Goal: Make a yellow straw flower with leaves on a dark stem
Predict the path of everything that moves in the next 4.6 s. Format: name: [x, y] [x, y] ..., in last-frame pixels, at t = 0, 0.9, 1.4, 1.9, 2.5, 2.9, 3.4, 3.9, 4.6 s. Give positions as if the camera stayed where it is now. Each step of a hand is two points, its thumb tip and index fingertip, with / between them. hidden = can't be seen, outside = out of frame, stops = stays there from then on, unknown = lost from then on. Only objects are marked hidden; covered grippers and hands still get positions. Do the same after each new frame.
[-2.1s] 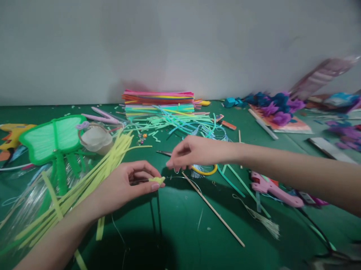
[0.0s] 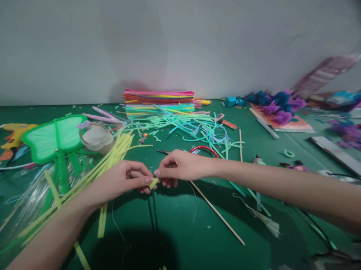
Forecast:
dark stem with yellow ends and clear line: [156, 223] [158, 224] [158, 224] [156, 223] [157, 223] [158, 224] [159, 223] [159, 214] [157, 206]
left hand: [154, 179]/[153, 181] [157, 180]/[155, 181] [158, 180]/[157, 180] [148, 172]/[148, 181] [147, 183]/[147, 186] [151, 184]/[151, 187] [154, 183]/[149, 187] [158, 182]/[162, 184] [165, 174]/[160, 186]
right hand: [152, 181]/[161, 185] [158, 183]/[161, 183] [162, 183]/[162, 183] [161, 181]/[161, 182] [161, 184]/[161, 184] [157, 187]/[161, 185] [152, 192]/[159, 194] [164, 170]/[156, 172] [178, 155]/[168, 145]

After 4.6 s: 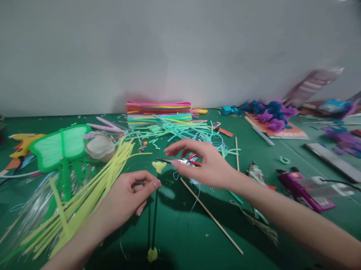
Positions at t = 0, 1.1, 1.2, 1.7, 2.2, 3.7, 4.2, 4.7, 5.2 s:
dark stem with yellow ends and clear line: [155, 211] [156, 214] [157, 214] [154, 204] [158, 204] [160, 204] [156, 203] [157, 217] [162, 214]
left hand: [162, 181]/[158, 192] [165, 184]/[161, 197] [165, 184]/[161, 197] [157, 174]/[157, 183] [161, 175]/[159, 183] [162, 169]/[160, 176] [157, 167]/[155, 175] [163, 175]/[163, 181] [163, 177]/[159, 176]
right hand: [173, 163]/[165, 153] [167, 176]/[169, 173] [168, 175]/[170, 175] [170, 154]/[164, 159] [158, 164]/[163, 166] [161, 162]/[162, 167] [163, 163]/[157, 155] [163, 167]/[166, 164] [163, 161]/[161, 169]

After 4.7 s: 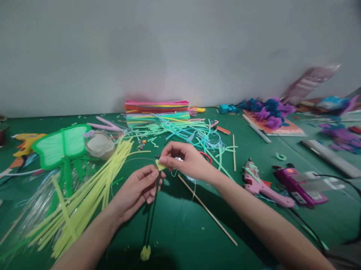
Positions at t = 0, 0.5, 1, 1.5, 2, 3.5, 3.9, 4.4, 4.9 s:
dark stem with yellow ends and clear line: [153, 208] [159, 207] [159, 211] [162, 217] stops
short yellow pipe cleaner: [139, 151] [139, 151] [139, 151] [139, 151] [139, 151] [165, 182] [164, 182] [166, 182] [163, 184]
left hand: [160, 170]/[160, 176] [160, 172]/[157, 172] [158, 170]/[158, 177] [160, 172]/[158, 181] [126, 158]/[126, 153] [149, 191]/[149, 183] [149, 189]/[151, 190] [149, 191]/[151, 189] [147, 188]/[150, 186]
right hand: [159, 162]/[162, 160] [159, 157]/[158, 165] [158, 168]/[161, 173] [160, 176]/[163, 176] [158, 178]/[159, 179] [163, 183]/[162, 184] [161, 184]/[161, 186] [165, 183]/[166, 183] [167, 184]/[164, 184]

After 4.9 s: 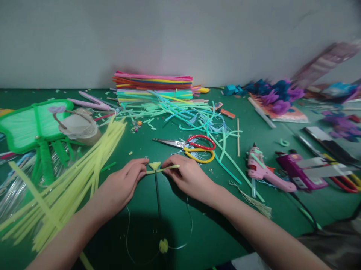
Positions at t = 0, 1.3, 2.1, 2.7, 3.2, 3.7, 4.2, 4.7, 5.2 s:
short yellow pipe cleaner: [162, 170] [163, 164] [157, 158] [155, 160] [154, 160] [156, 160] [156, 163] [159, 167] [159, 164]
left hand: [144, 174]/[147, 172] [155, 165]/[154, 164] [155, 162]/[152, 158] [155, 165]/[151, 158] [155, 162]/[154, 162] [153, 161]/[150, 154] [157, 164]/[153, 154] [155, 173]/[154, 172] [152, 168]/[155, 168]
right hand: [167, 169]/[164, 169] [167, 164]/[163, 166] [161, 165]/[158, 164] [160, 165]/[155, 165] [159, 166]/[155, 162] [160, 165]/[157, 166] [161, 166]/[157, 166] [164, 165]/[163, 165] [164, 165]/[162, 164]

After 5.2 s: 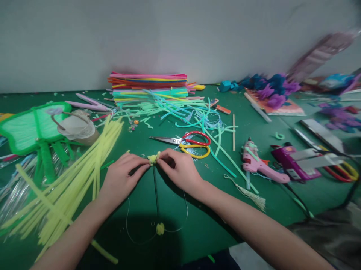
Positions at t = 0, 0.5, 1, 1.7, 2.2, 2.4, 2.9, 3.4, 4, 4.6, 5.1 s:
dark stem with yellow ends and clear line: [156, 193] [155, 192] [155, 191] [153, 189] [147, 194] [146, 194] [148, 204] stops
short yellow pipe cleaner: [154, 160] [153, 156] [148, 156] [147, 159] [146, 163] [143, 164] [146, 169] [142, 171] [148, 170] [155, 170] [153, 167]
left hand: [148, 165]/[151, 165] [149, 160]/[150, 161] [151, 162]/[152, 162] [137, 158]/[137, 161] [135, 162]/[134, 165] [143, 167]/[143, 154] [151, 169]/[153, 163] [152, 167]/[150, 163] [152, 169]/[152, 159] [154, 169]/[155, 162] [157, 169]/[154, 167]
right hand: [160, 161]/[157, 161] [158, 158]/[153, 159] [155, 160]/[151, 157] [161, 159]/[160, 164] [162, 161]/[166, 164] [160, 163]/[160, 164] [162, 170]/[160, 169] [159, 163]/[157, 158] [159, 158]/[161, 165] [159, 175]/[157, 170] [158, 165]/[158, 171]

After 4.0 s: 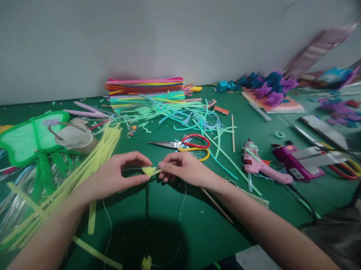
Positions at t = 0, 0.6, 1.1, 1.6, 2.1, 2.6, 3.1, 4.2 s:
dark stem with yellow ends and clear line: [147, 214] [147, 216] [148, 216] [147, 216] [145, 215] [145, 216] [144, 217] [142, 222]
short yellow pipe cleaner: [146, 178] [153, 177] [151, 175] [150, 172] [142, 171] [144, 172] [143, 174] [129, 181]
left hand: [150, 177]/[150, 166] [152, 177]/[153, 169] [155, 176]/[153, 174] [153, 175]/[151, 172] [149, 174]/[149, 172] [149, 174]/[149, 171] [149, 176]/[149, 173] [136, 169]/[137, 175]
right hand: [156, 165]/[159, 172] [157, 184]/[155, 177] [156, 173]/[156, 178] [158, 168]/[161, 175] [155, 172]/[155, 171] [148, 164]/[150, 179] [144, 172]/[151, 179] [139, 180]/[145, 181]

